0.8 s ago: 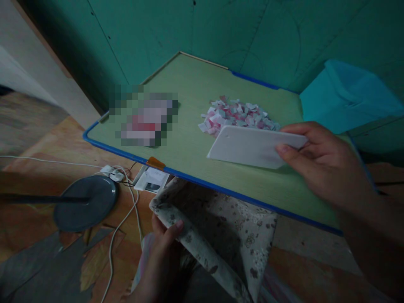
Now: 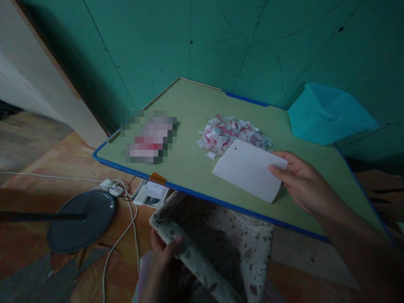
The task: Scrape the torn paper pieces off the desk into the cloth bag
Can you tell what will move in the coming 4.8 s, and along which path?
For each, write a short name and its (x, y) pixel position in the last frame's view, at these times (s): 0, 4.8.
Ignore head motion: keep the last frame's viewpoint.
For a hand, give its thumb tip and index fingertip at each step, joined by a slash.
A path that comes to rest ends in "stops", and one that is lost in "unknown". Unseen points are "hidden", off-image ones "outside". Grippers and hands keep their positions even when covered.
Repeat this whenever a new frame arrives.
floral cloth bag: (215, 244) (212, 264)
left hand: (178, 231)/(165, 219) (167, 242)/(183, 215)

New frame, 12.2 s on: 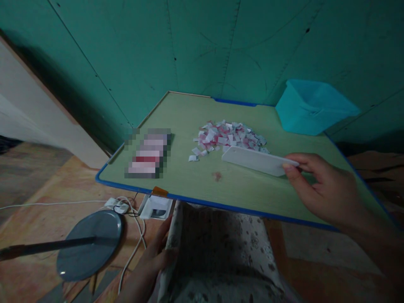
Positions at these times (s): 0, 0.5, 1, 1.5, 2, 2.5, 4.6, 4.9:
white plastic scraper: (258, 161) (258, 166) (234, 171) (231, 183) (241, 191) (234, 149) (235, 178) (234, 183)
floral cloth bag: (221, 254) (221, 256) (216, 258) (218, 254) (219, 254) (221, 258) (210, 250) (213, 251)
small pink paper scrap: (217, 176) (217, 176) (213, 188) (208, 201) hidden hidden hidden hidden
right hand: (285, 168)/(282, 162) (286, 176)/(283, 167) (256, 164)/(253, 161) (255, 175)/(249, 173) (275, 191)/(269, 184) (263, 151)/(259, 144) (255, 169)/(252, 165) (255, 173)/(251, 170)

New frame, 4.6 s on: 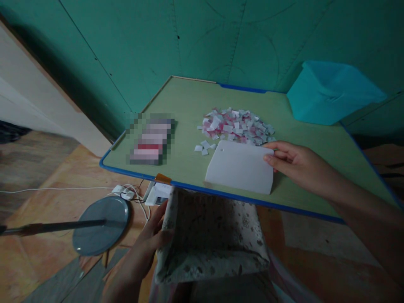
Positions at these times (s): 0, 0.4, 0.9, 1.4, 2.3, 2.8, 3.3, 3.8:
white plastic scraper: (241, 167) (239, 171) (246, 162) (241, 172) (277, 136) (283, 138) (274, 136) (246, 155)
floral cloth bag: (212, 236) (215, 236) (216, 237) (217, 237) (217, 237) (218, 238) (219, 240) (221, 236)
left hand: (172, 226)/(174, 199) (174, 228)/(175, 200) (175, 228)/(174, 201) (175, 228)/(175, 201) (177, 228)/(178, 200) (177, 227)/(178, 201) (178, 226)/(178, 201) (182, 225)/(177, 201)
right hand: (262, 158)/(258, 154) (262, 162)/(258, 159) (270, 157)/(268, 150) (267, 163)/(260, 159) (306, 146)/(309, 132) (309, 147)/(311, 135) (298, 148)/(299, 138) (261, 175)/(255, 161)

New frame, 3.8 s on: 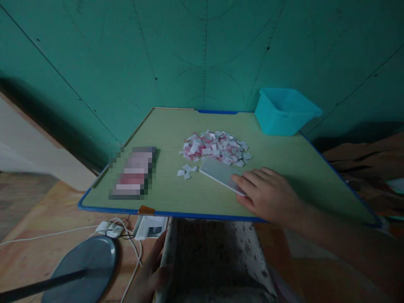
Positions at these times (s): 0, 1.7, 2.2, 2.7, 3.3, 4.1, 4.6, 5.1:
white plastic scraper: (223, 175) (229, 139) (223, 144) (228, 149) (238, 149) (239, 147) (230, 151) (230, 154)
floral cloth bag: (215, 263) (216, 265) (215, 265) (218, 267) (223, 265) stops
left hand: (170, 259)/(167, 231) (170, 261)/(172, 230) (173, 258)/(169, 228) (177, 254)/(175, 226) (178, 263)/(178, 227) (180, 254)/(177, 224) stops
right hand: (238, 192)/(233, 180) (238, 142)/(236, 136) (237, 146)/(235, 138) (242, 150)/(240, 143) (247, 148)/(247, 139) (251, 145)/(252, 141) (242, 151)/(242, 146) (241, 152)/(239, 146)

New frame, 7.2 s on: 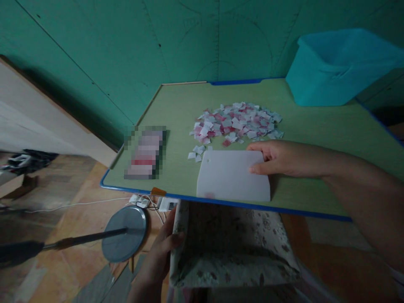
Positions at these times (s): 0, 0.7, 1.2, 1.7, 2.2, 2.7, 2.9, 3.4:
white plastic scraper: (234, 175) (230, 179) (246, 118) (263, 127) (259, 131) (254, 140) (256, 139) (250, 154)
small red paper scrap: (227, 142) (227, 142) (227, 142) (226, 144) (224, 153) (221, 163) (221, 162) (217, 181)
right hand: (250, 171)/(248, 169) (250, 177)/(250, 173) (265, 124)/(264, 118) (282, 120)/(280, 118) (279, 124)/(275, 122) (273, 132)/(269, 130) (274, 131)/(268, 130) (267, 143)/(264, 142)

